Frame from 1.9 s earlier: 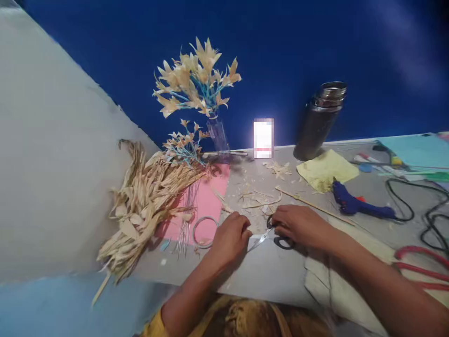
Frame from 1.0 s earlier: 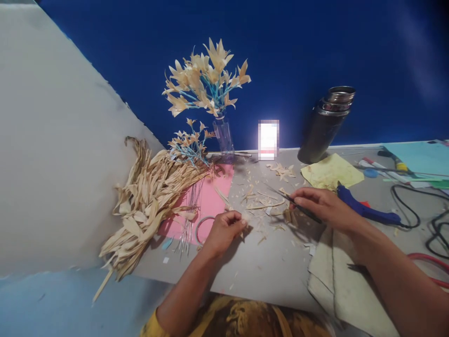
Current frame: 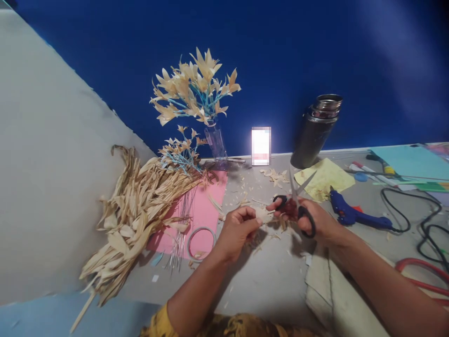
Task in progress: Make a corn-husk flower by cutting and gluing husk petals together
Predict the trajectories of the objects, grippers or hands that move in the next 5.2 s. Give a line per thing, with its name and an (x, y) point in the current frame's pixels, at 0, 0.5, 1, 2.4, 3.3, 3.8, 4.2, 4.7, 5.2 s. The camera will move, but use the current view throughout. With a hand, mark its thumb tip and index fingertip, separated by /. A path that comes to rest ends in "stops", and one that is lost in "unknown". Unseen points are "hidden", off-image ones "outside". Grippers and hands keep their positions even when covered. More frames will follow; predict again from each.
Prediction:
black-handled scissors: (295, 198) (285, 204) (269, 219) (284, 205) (286, 206) (289, 206) (291, 202) (288, 201) (275, 230)
small corn-husk petal piece: (263, 215) (277, 224) (250, 202) (264, 223) (275, 230) (276, 232) (276, 232) (266, 221) (255, 220)
left hand: (266, 219)/(256, 221) (278, 224)/(272, 227) (256, 205)/(248, 211) (267, 222)/(259, 225) (279, 235)/(270, 238) (281, 237)/(272, 239) (280, 239)/(273, 239) (268, 222)/(262, 221) (255, 221)/(249, 221)
right hand: (285, 225)/(276, 205) (276, 227)/(276, 216) (267, 234)/(272, 239) (267, 227)/(269, 218) (278, 230)/(274, 223) (276, 232)/(274, 223) (281, 226)/(276, 224) (289, 213)/(275, 217) (282, 257)/(275, 256)

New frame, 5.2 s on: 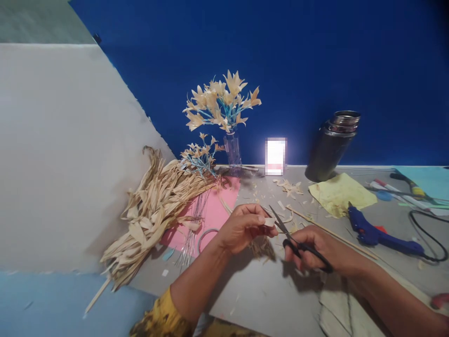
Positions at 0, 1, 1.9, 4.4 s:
black-handled scissors: (288, 237) (287, 239) (306, 213) hidden
small corn-husk petal piece: (269, 222) (266, 220) (287, 231) (280, 229)
left hand: (269, 222)/(263, 223) (267, 219)/(262, 219) (292, 233)/(282, 233) (294, 248)/(281, 245)
right hand: (295, 262)/(287, 265) (291, 264)/(302, 270) (286, 231)/(290, 228) unknown

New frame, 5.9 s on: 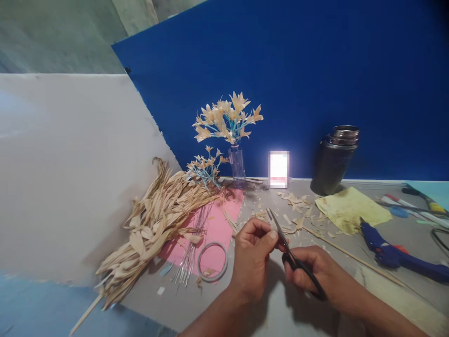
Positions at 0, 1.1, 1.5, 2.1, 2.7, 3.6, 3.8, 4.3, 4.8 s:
black-handled scissors: (286, 247) (285, 251) (286, 251) (286, 251) (321, 231) (285, 251) (285, 250) (287, 250) (314, 230)
small corn-husk petal piece: (274, 227) (270, 231) (271, 230) (270, 233) (294, 242) (266, 225) (266, 224) (266, 224) (284, 242)
left hand: (280, 232)/(273, 237) (276, 236)/(268, 239) (276, 236)/(269, 239) (276, 236)/(267, 240) (294, 242)/(292, 248) (273, 230)/(265, 233) (273, 230)/(264, 233) (273, 229)/(264, 231) (287, 245)/(281, 247)
right hand: (283, 275)/(296, 286) (282, 280)/(303, 291) (282, 280)/(301, 293) (281, 271)/(303, 292) (293, 248)/(296, 244) (281, 279)/(298, 287) (279, 276)/(298, 286) (279, 268)/(299, 281) (289, 244)/(292, 242)

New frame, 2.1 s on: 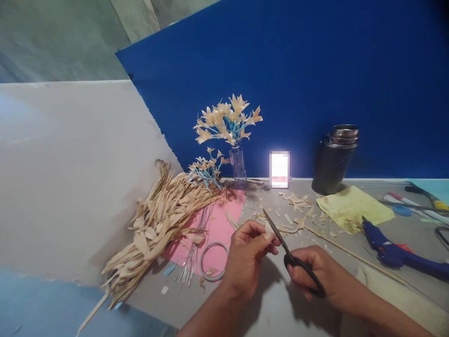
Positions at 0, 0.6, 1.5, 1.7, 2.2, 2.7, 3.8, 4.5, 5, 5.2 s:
black-handled scissors: (287, 250) (321, 230) (286, 249) (286, 249) (288, 249) (314, 229) (286, 245) (296, 231) (295, 235) (339, 206)
small corn-husk petal piece: (270, 232) (294, 241) (267, 224) (266, 223) (266, 223) (285, 241) (274, 226) hidden hidden hidden
left hand: (276, 235)/(268, 239) (294, 241)/(293, 246) (274, 229)/(266, 232) (274, 229)/(265, 233) (273, 228)/(264, 230) (288, 244)/(282, 246) (279, 231)/(273, 236) (271, 207)/(268, 209) (285, 187)/(292, 190) (276, 182)/(276, 189)
right hand: (282, 270)/(305, 291) (294, 247)/(297, 243) (282, 277)/(299, 285) (280, 275)/(299, 284) (280, 267)/(301, 280) (289, 243)/(293, 241) (276, 263)/(297, 278) (285, 248)/(298, 263) (284, 250)/(299, 257) (316, 215)/(322, 229)

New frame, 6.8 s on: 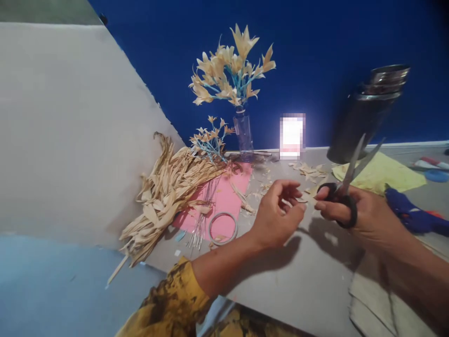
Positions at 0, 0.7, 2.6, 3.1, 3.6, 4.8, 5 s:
black-handled scissors: (344, 189) (326, 193) (328, 198) (329, 200) (331, 202) (326, 199) (334, 196)
small corn-husk petal piece: (312, 199) (298, 210) hidden hidden hidden hidden hidden
light blue ribbon spool: hidden hidden hidden outside hidden (204, 184) (210, 184)
left hand: (299, 206)/(300, 195) (302, 216)/(300, 211) unknown
right hand: (308, 203)/(312, 198) (301, 214)/(306, 209) (309, 215)/(310, 213) (311, 218)/(311, 216) (313, 219)/(312, 219) (311, 218)/(313, 218) (310, 217)/(312, 214)

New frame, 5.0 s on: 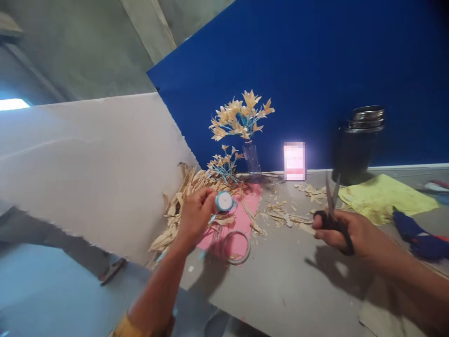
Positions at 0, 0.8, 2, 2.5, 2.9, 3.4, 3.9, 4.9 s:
black-handled scissors: (331, 214) (327, 213) (319, 218) (321, 216) (312, 218) (293, 229) stops
small corn-husk petal piece: hidden (301, 230) (296, 233) (293, 225) (292, 226) (281, 211) (278, 211) (277, 212)
left hand: (218, 195)/(219, 199) (297, 224)/(302, 235) (298, 231)/(300, 235) (303, 231)/(296, 229) (297, 222)/(290, 227) (286, 214)/(280, 218) (285, 214)/(278, 219) (281, 213)/(275, 217)
right hand: (310, 233)/(314, 231) (302, 229)/(308, 228) (297, 235)/(307, 233) (294, 227)/(304, 227) (292, 233)/(302, 233) (288, 238)/(299, 260) (283, 245)/(303, 262) (284, 248)/(309, 264)

